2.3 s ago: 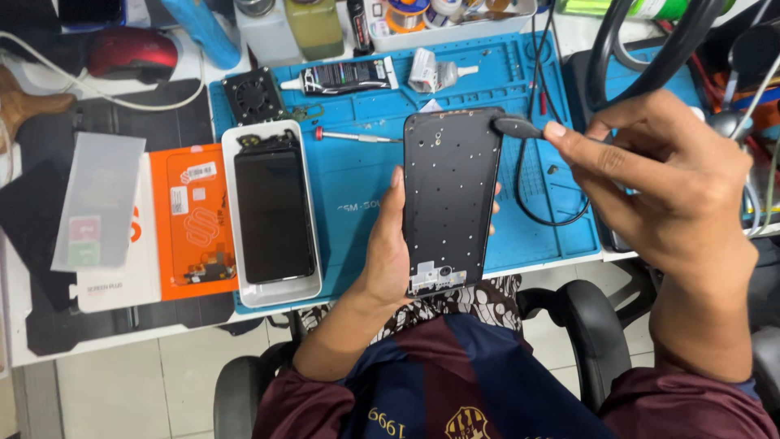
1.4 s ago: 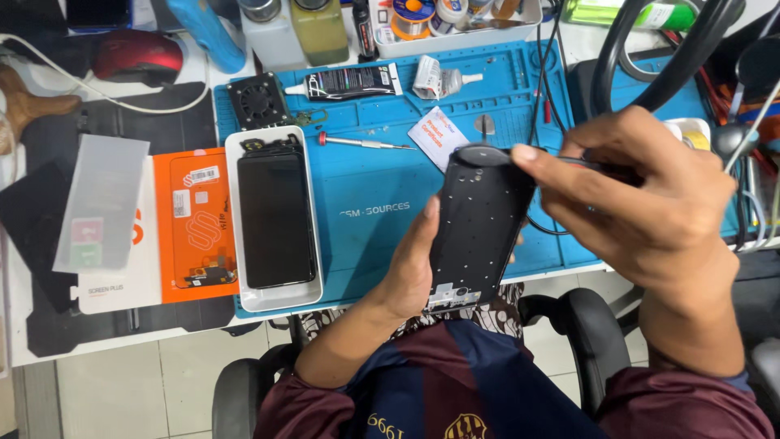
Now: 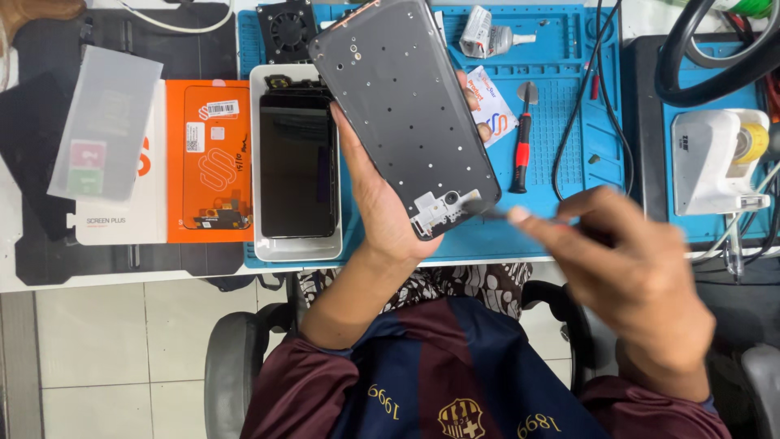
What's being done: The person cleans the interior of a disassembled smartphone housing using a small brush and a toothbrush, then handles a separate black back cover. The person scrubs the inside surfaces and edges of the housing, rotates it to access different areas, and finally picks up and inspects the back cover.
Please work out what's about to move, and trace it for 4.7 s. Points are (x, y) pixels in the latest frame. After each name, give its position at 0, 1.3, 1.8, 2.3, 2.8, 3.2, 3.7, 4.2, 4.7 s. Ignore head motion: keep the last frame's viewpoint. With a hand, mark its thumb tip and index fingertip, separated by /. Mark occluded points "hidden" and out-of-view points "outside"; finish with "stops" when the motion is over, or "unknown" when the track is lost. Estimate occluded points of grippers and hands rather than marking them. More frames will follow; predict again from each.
black smartphone housing: (405, 116) (496, 197) (481, 181) (492, 185) (508, 212) (508, 212) (493, 198) (455, 157) (422, 127)
black and red toothbrush: (548, 224) (587, 113) (705, 129) (647, 172) (615, 154) (637, 152) (656, 130) (581, 222) (517, 269)
left hand: (333, 105)/(431, 78) (430, 149)/(534, 166) (399, 143)/(521, 158) (417, 146)/(529, 156) (441, 170)/(533, 172) (453, 185)/(515, 128) (425, 154)/(532, 172) (389, 124)/(491, 141) (352, 136)/(440, 108)
right hand: (544, 229)/(513, 208) (582, 103)/(534, 97) (683, 150)/(681, 119) (612, 187)/(627, 141) (593, 139)/(582, 106) (627, 115)/(581, 91) (621, 110)/(597, 70) (572, 229)/(557, 180) (505, 279)/(494, 237)

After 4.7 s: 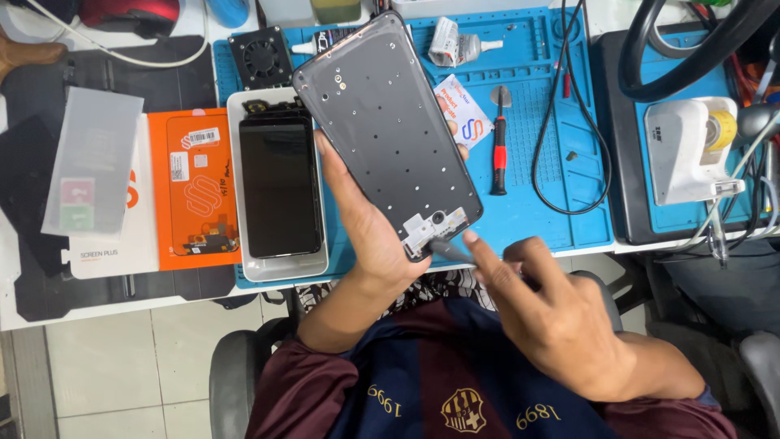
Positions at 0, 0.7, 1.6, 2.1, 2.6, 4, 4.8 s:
black smartphone housing: (388, 134) (436, 149) (433, 133) (409, 134) (449, 149) (470, 199) (488, 220)
black and red toothbrush: (494, 265) (471, 165) (475, 245) (529, 261) (545, 261) (598, 143) (638, 128)
left hand: (320, 149)/(404, 114) (366, 162)/(477, 145) (358, 135)/(465, 123) (340, 141)/(414, 94) (380, 129)/(486, 131) (404, 167)/(507, 174) (430, 205)/(525, 198)
right hand: (484, 275)/(468, 235) (486, 186)/(421, 132) (486, 263)/(440, 216) (538, 264)/(500, 235) (549, 260)/(504, 249) (600, 138)/(559, 128) (605, 119)/(582, 105)

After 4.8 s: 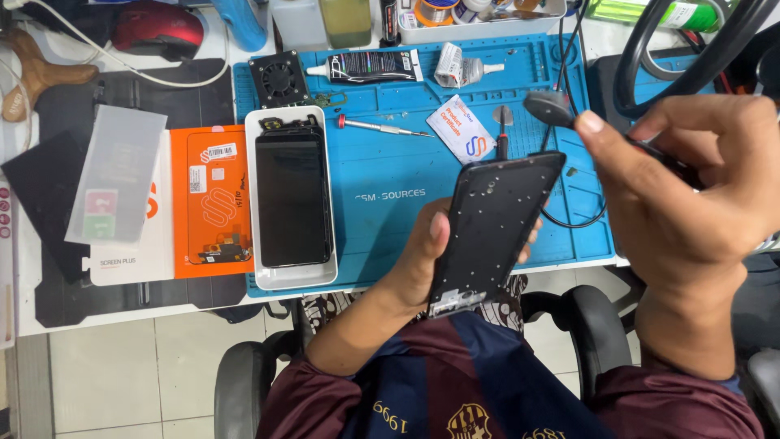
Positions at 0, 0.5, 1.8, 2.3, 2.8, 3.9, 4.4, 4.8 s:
black smartphone housing: (487, 232) (481, 219) (368, 147) (397, 150) (431, 162) (366, 191) (327, 302) (337, 332)
black and red toothbrush: (628, 146) (560, 179) (506, 241) (496, 264) (503, 226) (541, 254) (516, 249) (490, 234)
left hand: (433, 217)/(523, 211) (418, 185)/(514, 188) (305, 166)/(371, 110) (342, 167)/(425, 137) (360, 152)/(457, 144) (293, 207)/(400, 140) (279, 363)/(271, 211) outside/(258, 309)
right hand: (597, 137)/(575, 125) (557, 151)/(535, 140) (496, 248)/(488, 226) (479, 275)/(464, 255) (502, 247)/(449, 219) (483, 275)/(489, 267) (501, 265)/(468, 260) (493, 249)/(471, 220)

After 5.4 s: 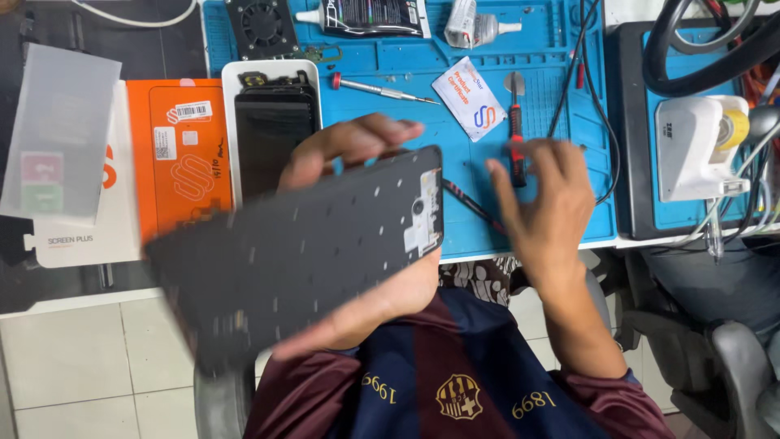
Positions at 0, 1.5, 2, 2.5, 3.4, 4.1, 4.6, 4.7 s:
black smartphone housing: (311, 256) (453, 120) (453, 120) (417, 112) (372, 108) stops
red and black screwdriver: (516, 143) (696, 181) (681, 174) (712, 153) (636, 59) (651, 67) (635, 64) (632, 63)
left hand: (270, 357)/(350, 162) (328, 129)/(513, 99) (343, 116)/(513, 99) (328, 136)/(477, 89) (299, 120)/(432, 75) (301, 119)/(427, 69) stops
right hand: (492, 164)/(514, 143) (684, 216)/(712, 137) (663, 208)/(729, 133) (716, 184)/(771, 112) (528, 131)/(586, 46) (590, 189)/(611, 72) (542, 175)/(599, 67) (538, 174)/(600, 63)

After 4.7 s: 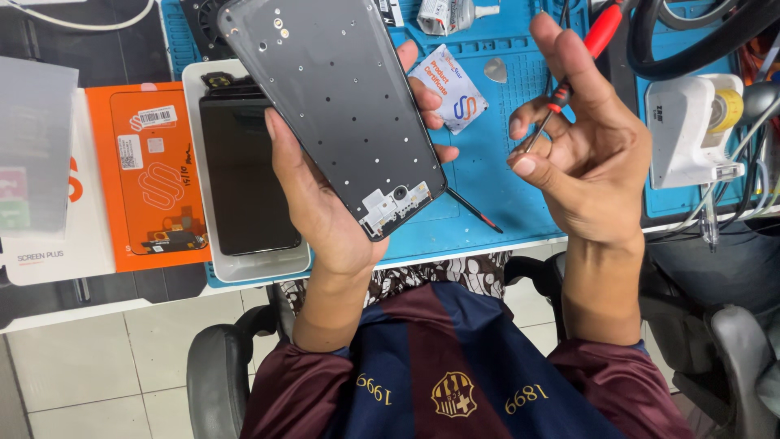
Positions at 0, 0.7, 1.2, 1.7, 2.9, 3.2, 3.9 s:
black smartphone housing: (335, 107) (335, 105) (363, 113) (366, 126) (367, 127) (374, 130) (378, 130)
red and black screwdriver: (595, 43) (612, 46) (645, 107) (635, 148) (640, 163) (631, 160) (576, 166)
left hand: (261, 118)/(386, 61) (261, 121)/(382, 63) (268, 125)/(431, 83) (263, 137)/(438, 103) (264, 144)/(423, 111) (274, 137)/(431, 109) (292, 136)/(436, 111)
right hand: (513, 162)/(566, 44) (537, 172)/(582, 47) (557, 155)/(762, 97) (539, 177)/(716, 113) (539, 192)/(714, 133) (529, 191)/(733, 139) (487, 194)/(668, 150)

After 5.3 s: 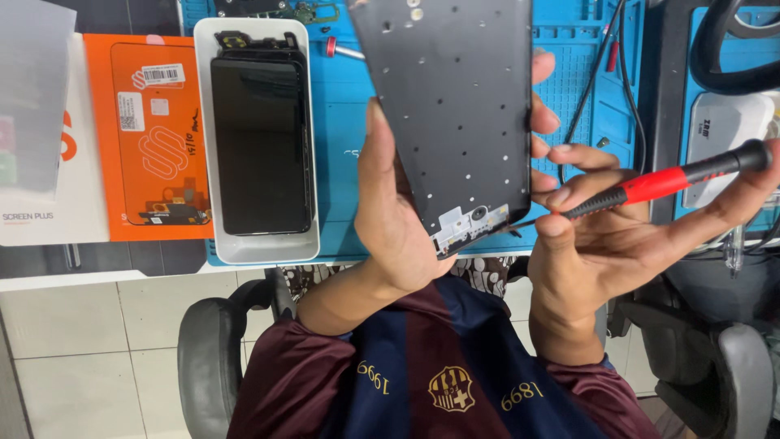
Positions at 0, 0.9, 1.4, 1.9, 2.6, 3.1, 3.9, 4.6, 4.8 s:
black smartphone housing: (451, 112) (457, 114) (445, 120) (446, 121) (422, 117) (432, 120) (436, 123) (420, 125) (431, 123)
red and black screwdriver: (646, 187) (640, 196) (604, 226) (619, 220) (616, 259) (623, 247) (621, 262) (615, 280) (628, 266)
left hand: (360, 111)/(499, 90) (373, 107)/(517, 83) (355, 116)/(516, 88) (358, 126)/(516, 96) (334, 145)/(481, 86) (340, 148)/(497, 84) (351, 145)/(505, 105) (332, 156)/(504, 124) (345, 159)/(501, 108)
right hand: (530, 217)/(726, 205) (532, 216)/(733, 210) (497, 235)/(695, 226) (513, 235)/(726, 221) (525, 244)/(713, 278) (535, 235)/(727, 243) (516, 248)/(714, 274) (525, 257)/(718, 287) (531, 248)/(735, 269)

